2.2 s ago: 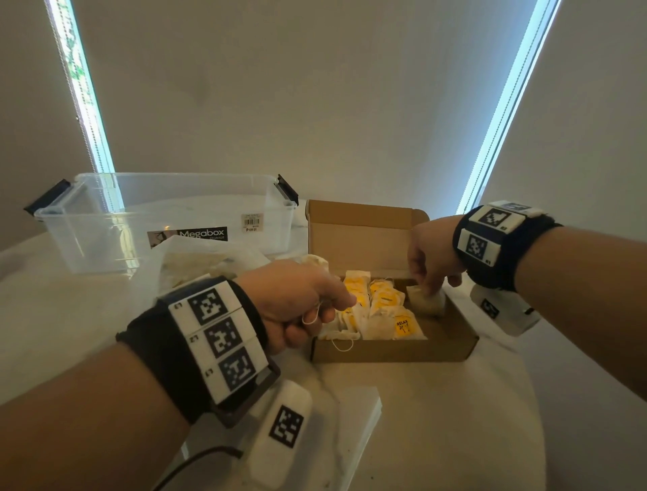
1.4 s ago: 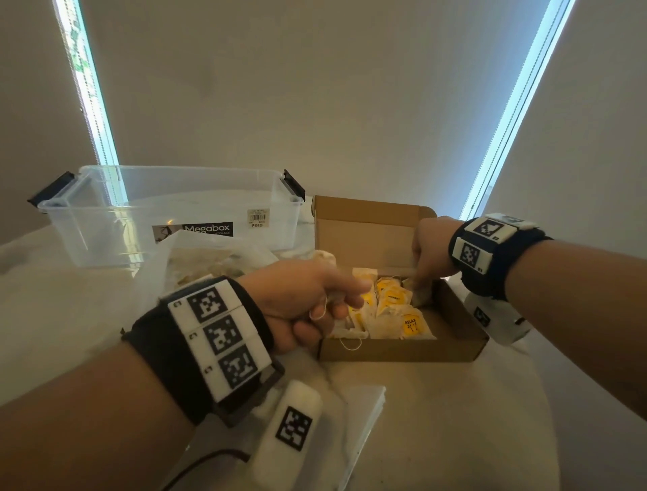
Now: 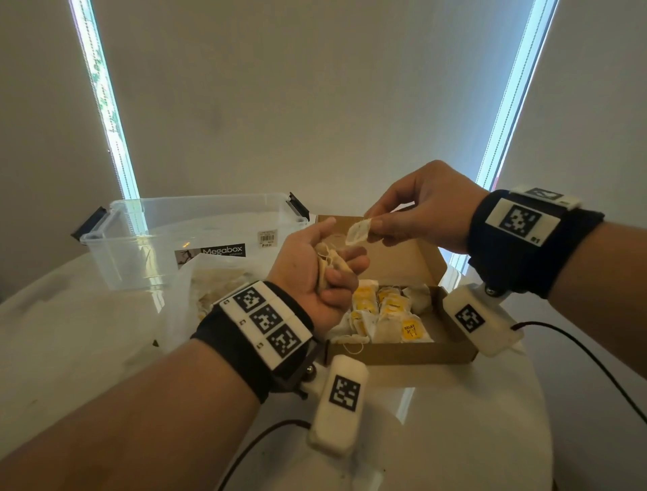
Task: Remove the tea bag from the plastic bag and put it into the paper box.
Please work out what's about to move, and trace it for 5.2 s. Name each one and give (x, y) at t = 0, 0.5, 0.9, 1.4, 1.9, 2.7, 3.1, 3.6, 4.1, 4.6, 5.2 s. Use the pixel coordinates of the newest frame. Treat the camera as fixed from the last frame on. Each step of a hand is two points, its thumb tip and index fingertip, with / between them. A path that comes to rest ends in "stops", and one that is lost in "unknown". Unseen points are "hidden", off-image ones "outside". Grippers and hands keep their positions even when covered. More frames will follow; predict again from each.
white tea bag with yellow tag: (358, 232) (396, 267) (391, 263) (394, 266) (397, 269) (425, 311) (416, 302) stops
white tea bag with yellow tag: hidden hidden hidden hidden hidden hidden hidden hidden (339, 234) (379, 217) (395, 266)
small bunch of tea bags: (330, 265) (339, 242) (337, 238) (354, 237) (360, 244) (357, 311) (356, 311) (334, 254) (334, 255) (325, 261) (352, 241)
left hand: (341, 223)/(364, 252) (381, 262)/(376, 260) (379, 250)/(377, 252) (391, 243)/(387, 255) (388, 258)/(384, 262) (366, 342)/(352, 337) (362, 341)/(349, 338) (349, 229)/(349, 242) (337, 207)/(371, 233) (342, 237)/(360, 253) (389, 261)/(388, 251)
right hand: (366, 223)/(368, 222) (371, 246)/(369, 243) (385, 258)/(388, 251) (381, 262)/(380, 256) (387, 248)/(389, 249) (419, 301)/(420, 295) (420, 292)/(425, 289) (395, 247)/(400, 247) (347, 238)/(349, 226) (378, 212)/(370, 211) (379, 249)/(383, 261)

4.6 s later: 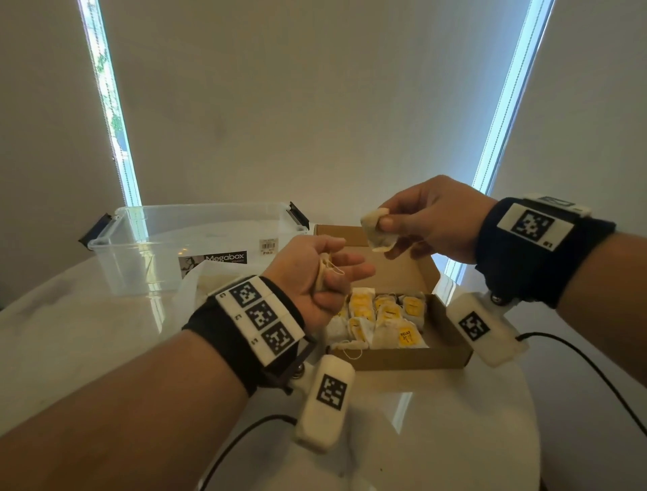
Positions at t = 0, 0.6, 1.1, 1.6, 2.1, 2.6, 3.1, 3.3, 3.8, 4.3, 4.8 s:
white tea bag with yellow tag: (377, 229) (391, 274) (430, 322) (414, 316) (413, 312) (413, 312) (413, 312) (413, 312) (413, 312) (413, 312) hidden
white tea bag with yellow tag: hidden hidden hidden hidden (345, 283) (380, 264) (387, 265) (379, 272) (422, 280) (432, 330) (416, 318)
small bunch of tea bags: (326, 269) (351, 250) (355, 311) (349, 324) (339, 291) hidden hidden hidden hidden hidden hidden
left hand: (342, 247)/(359, 262) (386, 269)/(384, 260) (365, 339)/(363, 344) (363, 349)/(356, 356) (349, 278)/(351, 289) (403, 288)/(395, 285) (368, 272)/(370, 268) (366, 274)/(372, 270) (387, 326)/(372, 325) (341, 343)/(335, 342) (339, 341)/(333, 339)
right hand: (376, 224)/(368, 223) (376, 258)/(380, 269) (428, 311)/(426, 307) (406, 309)/(409, 300) (402, 287)/(412, 282) (375, 261)/(377, 260) (388, 259)/(391, 240) (373, 288)/(379, 271) (403, 266)/(410, 269) (434, 320)/(434, 317) (416, 312)/(423, 306)

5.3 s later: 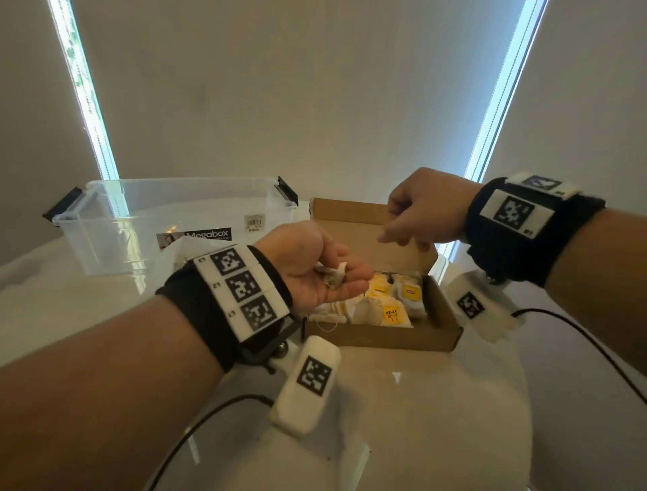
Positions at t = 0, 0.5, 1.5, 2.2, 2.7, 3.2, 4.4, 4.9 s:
white tea bag with yellow tag: (334, 273) (334, 250) (412, 282) (412, 304) (417, 305) hidden hidden hidden
handful of yellow-tagged tea bags: hidden hidden hidden hidden hidden hidden (206, 274) (222, 262)
translucent plastic bag of tea bags: (182, 258) (182, 258) (182, 258) (182, 258) (182, 258) (182, 258) (206, 314) (279, 292)
left hand: (336, 268)/(353, 254) (333, 233)/(360, 248) (357, 312)/(351, 303) (343, 322)/(339, 310) (352, 315)/(340, 302) (198, 280)/(184, 272) (172, 319)/(187, 270) (172, 262)/(173, 225)
right hand: (375, 236)/(392, 235) (328, 268)/(341, 259) (414, 277)/(417, 269) (406, 305)/(416, 291) (418, 290)/(426, 283) (226, 267)/(220, 265) (192, 306)/(199, 281) (223, 261)/(223, 248)

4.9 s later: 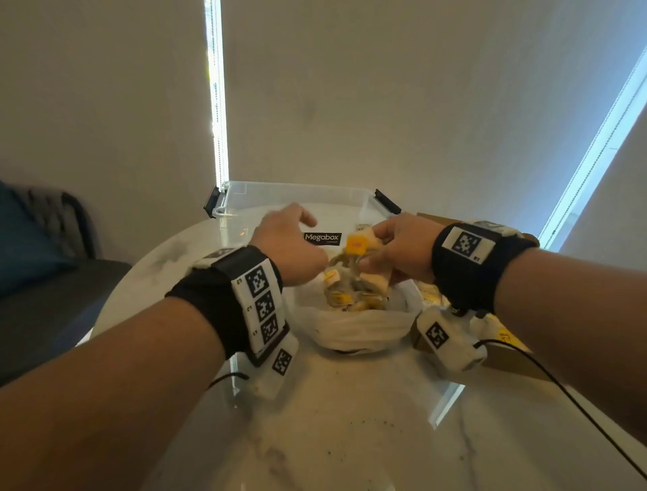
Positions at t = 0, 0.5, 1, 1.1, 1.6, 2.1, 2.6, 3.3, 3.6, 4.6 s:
white tea bag with yellow tag: hidden hidden hidden hidden (415, 226) (418, 216) (420, 219) (460, 182) (449, 198) (466, 231)
handful of yellow-tagged tea bags: (354, 265) (375, 231) (378, 251) (384, 246) (404, 244) (411, 245) (411, 248) (420, 265) (413, 260) (436, 251)
left hand: (321, 260)/(319, 229) (339, 199)/(348, 230) (373, 222)/(395, 223) (375, 224)/(398, 225) (396, 212)/(415, 220) (405, 190)/(439, 216) (420, 205)/(432, 224) (446, 231)/(443, 235) (446, 226)/(433, 234) (465, 222)/(443, 211)
right hand: (358, 265)/(354, 253) (374, 239)/(366, 227) (373, 220)/(373, 226) (398, 211)/(391, 214) (418, 225)/(420, 227) (444, 185)/(439, 192) (467, 154)/(452, 169) (521, 51)/(496, 63) (527, 70)/(509, 82) (503, 117)/(481, 128)

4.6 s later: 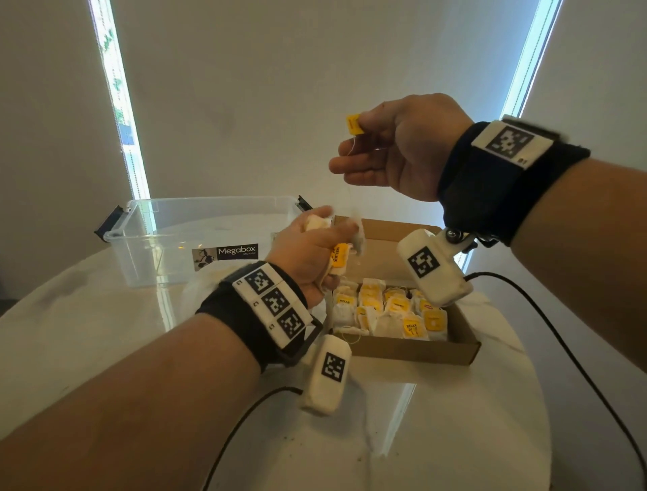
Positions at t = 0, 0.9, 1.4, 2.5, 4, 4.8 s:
white tea bag with yellow tag: (353, 232) (393, 248) (423, 271) (431, 315) (451, 299) (440, 331)
handful of yellow-tagged tea bags: (333, 253) (356, 266) (391, 288) (381, 332) (370, 341) (371, 346)
left hand: (352, 222)/(337, 214) (381, 232)/(383, 243) (414, 266)/(411, 274) (402, 311)/(392, 321) (408, 323)/(392, 329) (399, 334)/(393, 347)
right hand: (363, 121)/(345, 132) (384, 241)/(397, 246) (422, 272)/(421, 263) (422, 328)/(434, 311) (442, 298)/(446, 283) (432, 332)/(435, 317)

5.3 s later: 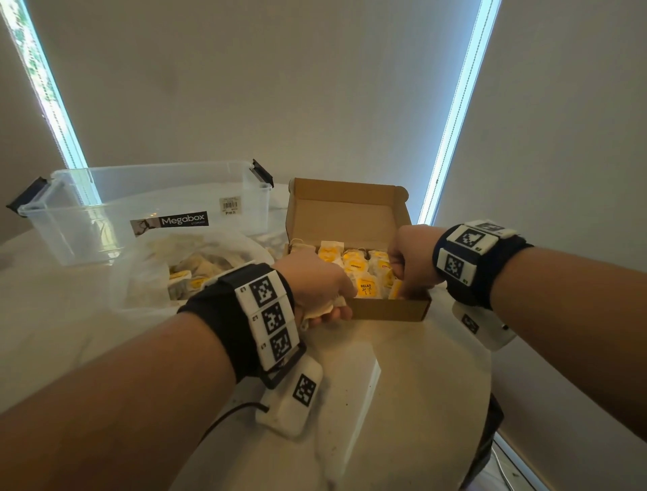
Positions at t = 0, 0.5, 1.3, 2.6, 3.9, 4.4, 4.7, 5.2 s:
white tea bag with yellow tag: hidden hidden (315, 235) (341, 226) (390, 289) (391, 290) (397, 291) (397, 291)
handful of yellow-tagged tea bags: (322, 307) (321, 297) (314, 253) (315, 251) (320, 304) (318, 305) (317, 268) (307, 244)
left hand: (350, 290)/(343, 300) (354, 270)/(348, 289) (307, 217)/(338, 236) (349, 234)/(349, 239) (348, 299)/(341, 307) (347, 297)/(342, 306) (346, 259)/(344, 267) (314, 238)/(340, 248)
right hand: (391, 291)/(401, 279) (376, 285)/(391, 265) (330, 237)/(335, 237) (349, 223)/(356, 213) (388, 291)/(391, 281) (383, 298)/(392, 277) (363, 230)/(383, 224) (323, 220)/(318, 226)

